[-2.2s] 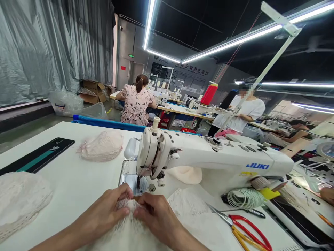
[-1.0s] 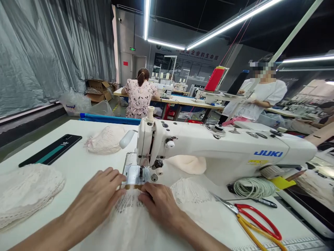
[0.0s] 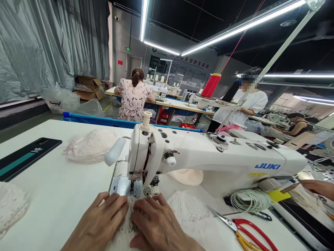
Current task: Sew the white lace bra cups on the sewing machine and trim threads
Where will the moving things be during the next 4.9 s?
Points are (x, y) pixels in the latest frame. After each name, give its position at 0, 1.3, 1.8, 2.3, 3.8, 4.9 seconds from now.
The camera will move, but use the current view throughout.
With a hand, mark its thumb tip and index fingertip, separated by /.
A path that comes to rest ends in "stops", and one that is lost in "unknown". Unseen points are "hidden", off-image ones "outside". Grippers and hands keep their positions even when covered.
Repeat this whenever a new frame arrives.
white lace bra cup: (125, 227) (118, 222) (126, 223) (134, 224) (126, 207) (125, 181)
right hand: (121, 242)/(135, 220) (134, 216)/(135, 215) unknown

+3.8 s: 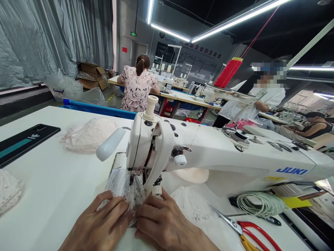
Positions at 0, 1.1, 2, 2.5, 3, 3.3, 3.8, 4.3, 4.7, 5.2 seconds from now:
white lace bra cup: (124, 202) (123, 175) (122, 174) (119, 167) outside outside hidden hidden hidden hidden
left hand: (124, 218)/(131, 212) (127, 199)/(134, 194) (122, 205)/(130, 198) (125, 187)/(127, 175) (91, 241)/(109, 232) (115, 228)/(100, 239) unknown
right hand: (132, 232)/(143, 230) (130, 225)/(137, 195) (130, 221)/(138, 197) (131, 216)/(137, 196) outside/(124, 218) (128, 231)/(127, 233) unknown

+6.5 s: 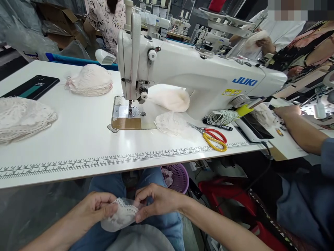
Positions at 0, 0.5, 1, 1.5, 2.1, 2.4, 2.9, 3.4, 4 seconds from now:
white lace bra cup: (120, 215) (117, 213) (122, 219) (122, 223) (123, 225) (124, 227) (124, 239) (122, 227) (126, 218)
left hand: (121, 203)/(122, 212) (117, 194)/(123, 197) (118, 213)/(121, 212) (119, 214)/(117, 222) (127, 210)/(127, 208) (124, 216)/(126, 214) (124, 224)/(121, 233) (126, 221)/(121, 221) (125, 217)/(123, 225)
right hand: (136, 230)/(132, 218) (144, 218)/(135, 210) (144, 241)/(133, 218) (147, 236)/(142, 221) (132, 235)/(132, 216) (139, 239)/(135, 222) outside/(144, 242) (127, 239)/(132, 225) (129, 219)/(138, 217)

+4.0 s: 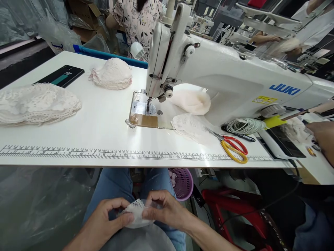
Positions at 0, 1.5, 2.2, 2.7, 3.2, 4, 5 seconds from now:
white lace bra cup: (137, 214) (124, 205) (139, 123) (140, 121) (142, 112) (141, 102) (142, 99)
left hand: (136, 213)/(132, 219) (126, 189)/(124, 199) (146, 116)/(144, 120) (149, 113)/(150, 107) unknown
right hand: (142, 217)/(149, 216) (129, 197)/(138, 201) (155, 119)/(148, 120) (152, 118)/(148, 120) (152, 115)/(150, 115) stops

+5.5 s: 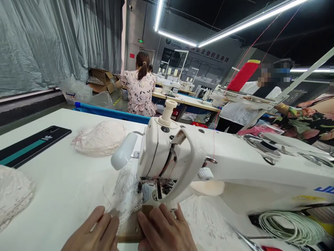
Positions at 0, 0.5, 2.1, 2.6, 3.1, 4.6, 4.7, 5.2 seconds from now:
white lace bra cup: (123, 195) (123, 192) (128, 190) (124, 185) (128, 215) (116, 197) stops
right hand: (137, 235)/(142, 214) (133, 240)/(140, 211) (145, 222)/(141, 213) (137, 237)/(143, 201) outside/(143, 210) outside/(141, 217) stops

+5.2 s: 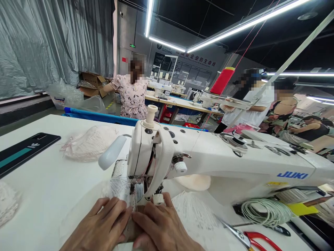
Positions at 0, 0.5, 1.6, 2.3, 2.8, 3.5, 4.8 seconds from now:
white lace bra cup: (107, 199) (112, 187) (100, 194) outside hidden hidden hidden
left hand: (122, 222)/(130, 217) (122, 206)/(132, 201) (111, 215)/(127, 204) unknown
right hand: outside/(135, 215) (133, 232)/(135, 198) (134, 235)/(137, 211) unknown

